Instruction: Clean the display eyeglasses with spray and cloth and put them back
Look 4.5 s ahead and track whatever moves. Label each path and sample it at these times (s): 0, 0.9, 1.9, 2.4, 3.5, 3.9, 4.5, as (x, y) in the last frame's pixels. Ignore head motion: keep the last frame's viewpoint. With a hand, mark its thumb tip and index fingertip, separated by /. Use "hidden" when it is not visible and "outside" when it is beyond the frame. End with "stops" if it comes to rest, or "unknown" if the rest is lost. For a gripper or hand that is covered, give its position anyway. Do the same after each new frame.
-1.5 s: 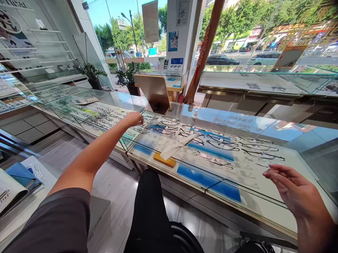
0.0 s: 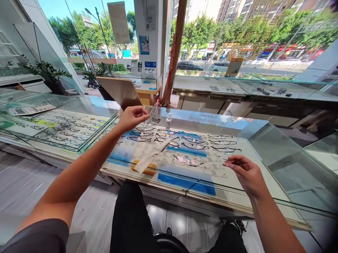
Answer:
thin red-framed eyeglasses: (153, 113) (183, 118) (183, 119) (185, 116) (186, 119) (186, 120) (184, 121)
left hand: (150, 116)/(147, 118) (184, 120)/(180, 122) (183, 120)/(180, 121) (181, 118)/(179, 119) (185, 124)/(183, 126) (187, 125)/(183, 126) (180, 117)/(175, 119)
right hand: (226, 162)/(228, 158) (189, 124)/(189, 124) (183, 125)/(183, 126) (196, 118)/(193, 120) (196, 121)/(196, 116) (187, 125)/(189, 126) (191, 124)/(198, 125)

